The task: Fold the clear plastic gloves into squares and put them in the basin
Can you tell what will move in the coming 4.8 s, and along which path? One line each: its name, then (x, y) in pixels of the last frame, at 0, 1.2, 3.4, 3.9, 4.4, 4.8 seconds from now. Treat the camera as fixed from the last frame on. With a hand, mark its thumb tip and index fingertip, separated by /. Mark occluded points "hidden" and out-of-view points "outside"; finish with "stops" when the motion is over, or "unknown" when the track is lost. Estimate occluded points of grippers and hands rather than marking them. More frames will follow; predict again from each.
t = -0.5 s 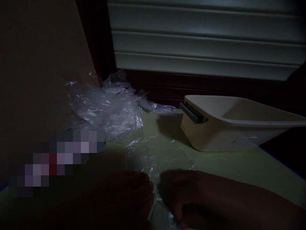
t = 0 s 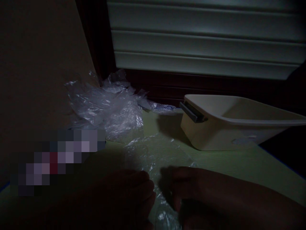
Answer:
clear plastic glove: (158, 175) (157, 171) (157, 167) (156, 166) (154, 161) (152, 161)
left hand: (155, 219)/(153, 201) (157, 220)/(152, 204) (151, 210)/(165, 199) unknown

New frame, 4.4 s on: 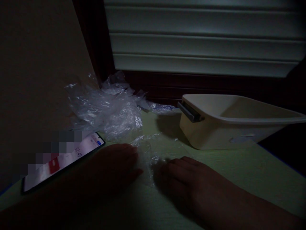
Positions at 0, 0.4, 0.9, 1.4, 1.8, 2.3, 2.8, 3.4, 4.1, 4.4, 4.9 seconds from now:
clear plastic glove: (153, 161) (150, 160) (151, 163) (153, 167) (157, 176) (158, 185) (161, 188) (160, 191) (161, 189) (157, 187) (157, 190)
left hand: (137, 161)/(137, 159) (149, 207)/(140, 178) (140, 170)/(130, 167) unknown
right hand: (169, 185)/(163, 189) (184, 167)/(173, 167) (172, 179)/(166, 183) (178, 166)/(165, 164) (176, 166)/(166, 167) (175, 167)/(165, 167) (181, 155)/(171, 152) (176, 150)/(170, 145) (174, 144)/(170, 138) (174, 146)/(170, 137) (177, 150)/(173, 151)

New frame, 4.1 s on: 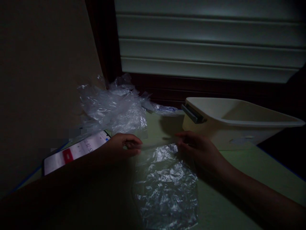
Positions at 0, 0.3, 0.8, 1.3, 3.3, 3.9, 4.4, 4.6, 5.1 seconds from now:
clear plastic glove: (165, 183) (161, 182) (162, 185) (163, 187) (161, 185) (162, 179) (158, 173) stops
left hand: (141, 150)/(141, 147) (139, 149)/(138, 149) (136, 150)/(138, 153) (135, 154)/(140, 159) (128, 157)/(136, 166) (142, 156)/(142, 153) (140, 149)/(138, 153) (141, 148)/(138, 153) (139, 151)/(138, 154)
right hand: (178, 142)/(174, 137) (177, 145)/(174, 137) (180, 149)/(176, 149) (184, 151)/(178, 155) (175, 149)/(171, 153) (181, 146)/(179, 148) (176, 151)/(175, 137) (176, 153)/(175, 145) (178, 150)/(179, 151)

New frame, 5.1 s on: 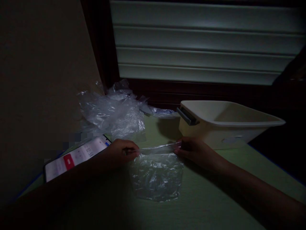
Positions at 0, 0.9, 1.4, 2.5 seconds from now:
left hand: (138, 154)/(137, 156) (136, 158)/(139, 158) (136, 157)/(137, 159) (133, 159)/(135, 163)
right hand: (175, 151)/(176, 152) (175, 156)/(173, 154) (175, 156)/(173, 151) (183, 158)/(171, 156)

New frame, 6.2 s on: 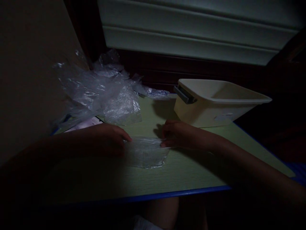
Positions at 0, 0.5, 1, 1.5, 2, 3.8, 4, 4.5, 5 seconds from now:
clear plastic glove: (146, 152) (151, 143) (150, 143) (151, 144) (150, 143) (154, 142) (154, 143) (156, 143) (150, 140)
left hand: (123, 152)/(125, 152) (138, 144)/(137, 140) (136, 142)/(135, 141) (134, 140)/(136, 143) (130, 142)/(135, 146) unknown
right hand: (162, 145)/(163, 140) (167, 133)/(168, 135) (163, 140)/(159, 125) (168, 136)/(165, 138) (172, 143)/(157, 131) (141, 173)/(142, 140) (154, 169)/(152, 139) (182, 160)/(176, 137) (155, 154)/(153, 140)

